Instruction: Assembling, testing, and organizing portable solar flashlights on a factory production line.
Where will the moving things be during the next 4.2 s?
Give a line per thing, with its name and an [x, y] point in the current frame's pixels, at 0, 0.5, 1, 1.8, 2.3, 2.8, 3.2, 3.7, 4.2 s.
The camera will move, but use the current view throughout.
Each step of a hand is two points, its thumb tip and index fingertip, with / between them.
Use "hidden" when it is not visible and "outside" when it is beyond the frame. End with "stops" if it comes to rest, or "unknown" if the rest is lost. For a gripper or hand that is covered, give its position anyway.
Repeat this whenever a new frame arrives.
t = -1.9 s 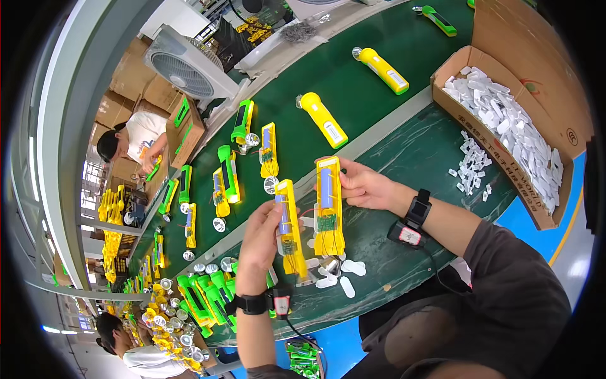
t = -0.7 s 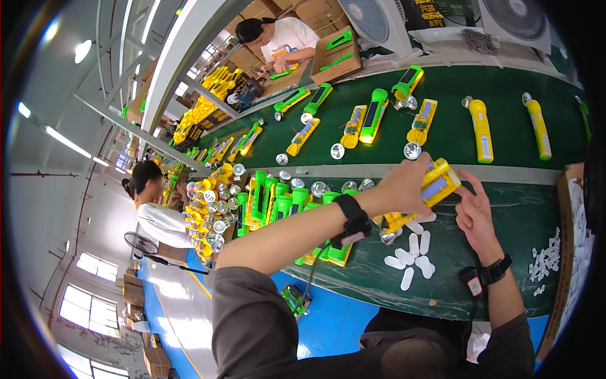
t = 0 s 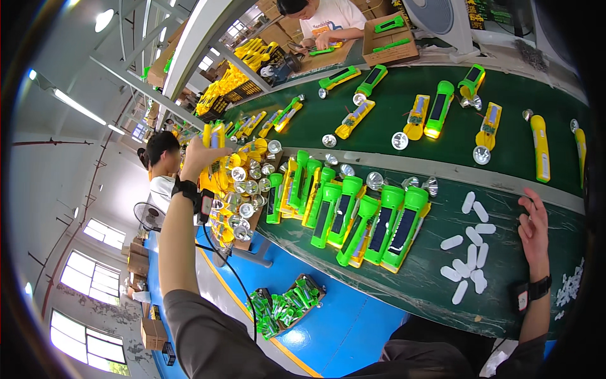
yellow flashlight half-shell with battery: [207, 142] [199, 172] [196, 156] [193, 154] hidden hidden hidden hidden hidden
yellow flashlight half-shell with battery: [219, 142] [206, 173] [205, 157] [200, 154] hidden hidden hidden hidden hidden
small white switch pieces: hidden hidden hidden hidden [524, 211] [506, 225] [532, 142] hidden hidden
left hand: [228, 152]/[204, 141] [209, 158]/[195, 161] [213, 161]/[203, 164] [201, 170]/[196, 171] [207, 136]/[196, 144] [495, 249]/[501, 223] [521, 147]/[531, 139] unknown
right hand: [533, 209]/[527, 189] [530, 209]/[525, 193] [531, 210]/[525, 196] [535, 210]/[526, 196] [526, 207]/[523, 183] [519, 219]/[501, 203] [542, 193]/[516, 185] [540, 197]/[527, 186] [540, 196]/[528, 186]

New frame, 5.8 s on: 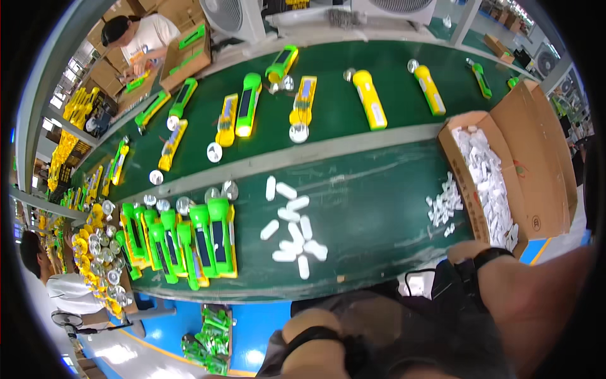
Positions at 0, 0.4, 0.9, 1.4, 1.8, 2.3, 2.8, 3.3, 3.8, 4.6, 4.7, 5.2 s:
yellow flashlight half-shell with battery: [303, 102] [303, 102] [304, 96] [308, 94] [172, 134] [54, 245] [74, 243] [55, 230] hidden hidden hidden hidden
green and yellow solar flashlight: [282, 63] [282, 63] [282, 63] [282, 63] [282, 63] [282, 63] [282, 63] [282, 63] [282, 63] [315, 45] [330, 59] [325, 169]

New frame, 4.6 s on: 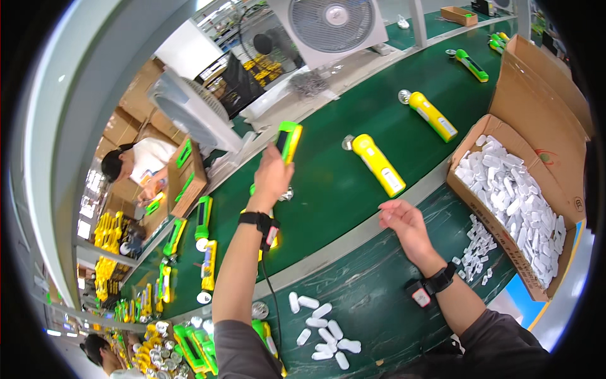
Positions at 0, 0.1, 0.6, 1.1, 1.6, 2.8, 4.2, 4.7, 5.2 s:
green and yellow solar flashlight: [285, 148] [300, 165] [333, 279] [321, 257] [324, 254] [310, 267] [323, 265] [315, 265] [307, 266]
white oval plastic cover: [309, 302] [309, 302] [309, 302] [309, 302] [309, 302] [309, 302] [304, 271] [379, 236] [308, 263]
left hand: [291, 164]/[271, 143] [303, 186]/[287, 154] [328, 279]/[337, 263] [303, 252]/[325, 232] [315, 251]/[326, 240] [301, 268]/[308, 246] [341, 258]/[324, 241] [337, 257]/[322, 249] [337, 256]/[310, 242]
right hand: [385, 217]/[382, 209] [389, 211]/[383, 203] [360, 277]/[353, 268] [350, 271]/[344, 254] [353, 272]/[346, 248] [350, 273]/[344, 260] [306, 273]/[294, 265] [383, 233]/[384, 229] [313, 262]/[318, 257]

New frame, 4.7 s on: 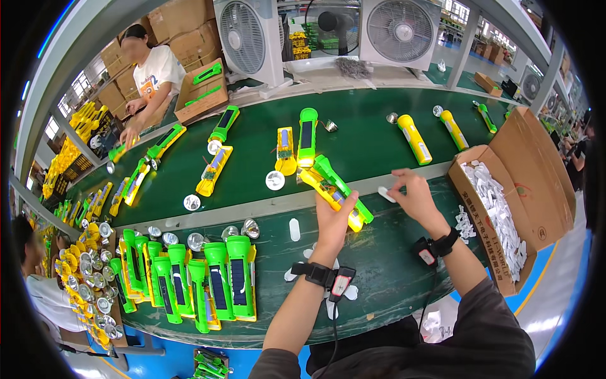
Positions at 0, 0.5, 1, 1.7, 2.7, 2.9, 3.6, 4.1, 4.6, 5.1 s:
green and yellow solar flashlight: [335, 193] [329, 191] [328, 187] [334, 194] [332, 200] [341, 201] [353, 195] [343, 184] [342, 194] [336, 197]
white oval plastic cover: [387, 194] [328, 190] [323, 191] [322, 190] [318, 194] [331, 193] hidden hidden [328, 189] [332, 188]
white oval plastic cover: [294, 229] [294, 229] [294, 229] [294, 229] [294, 229] [294, 229] [293, 220] [291, 212] [378, 197] [381, 227]
left hand: [355, 194]/[340, 185] [352, 195]/[329, 177] [353, 195]/[330, 176] [322, 188]/[336, 183] [333, 192]/[333, 183] [347, 196]/[347, 187] [358, 196]/[353, 189] [360, 205]/[349, 184] [359, 206]/[337, 175] [341, 198]/[341, 181]
right hand: [392, 192]/[394, 189] [335, 190]/[340, 187] [331, 194]/[336, 191] [351, 210]/[351, 190] [389, 212]/[390, 200] [400, 212]/[402, 199] [295, 230]/[292, 225] [298, 218]/[293, 206] [384, 199]/[376, 185] [441, 236]/[448, 221]

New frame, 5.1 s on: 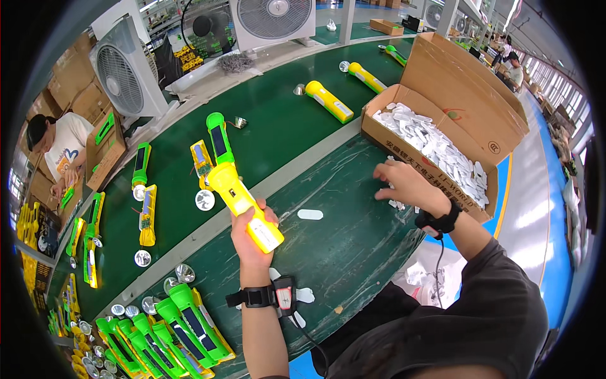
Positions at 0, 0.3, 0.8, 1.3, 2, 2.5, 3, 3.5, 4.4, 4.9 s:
green and yellow solar flashlight: [245, 208] [251, 208] [255, 202] [260, 206] [263, 205] [258, 208] [260, 208] [267, 210] [243, 209] [248, 210]
white oval plastic cover: [236, 201] [237, 200] [239, 199] [239, 201] [246, 200] [239, 201] [244, 203] [251, 204] [234, 200] [239, 200]
small white switch button: hidden [378, 192] [314, 169] [257, 190] hidden hidden hidden hidden hidden hidden
left hand: [249, 208]/[246, 188] [261, 207]/[256, 185] [257, 214]/[260, 191] [236, 204]/[264, 191] [247, 199]/[267, 190] [230, 205]/[266, 194] [233, 206]/[270, 197] [239, 205]/[276, 201] [242, 202]/[239, 190] [247, 203]/[246, 191]
right hand: [380, 196]/[380, 178] [382, 196]/[380, 186] [313, 167]/[315, 166] [258, 191]/[260, 193] [255, 186]/[250, 173] [249, 194]/[245, 175] [252, 190]/[249, 178] [261, 189]/[255, 180] [264, 222]/[257, 214] [267, 225]/[260, 218]

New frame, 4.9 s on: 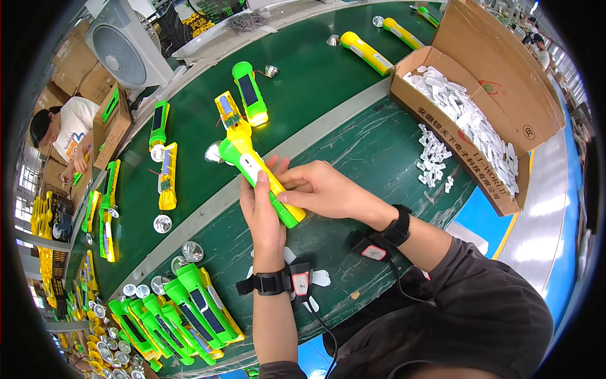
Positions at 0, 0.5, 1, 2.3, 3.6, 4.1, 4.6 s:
right hand: [283, 198]/[275, 188] [287, 195]/[279, 183] [293, 214]/[295, 201] [295, 205]/[283, 193] [287, 197]/[288, 196] [295, 208]/[286, 197] [286, 198]/[275, 188]

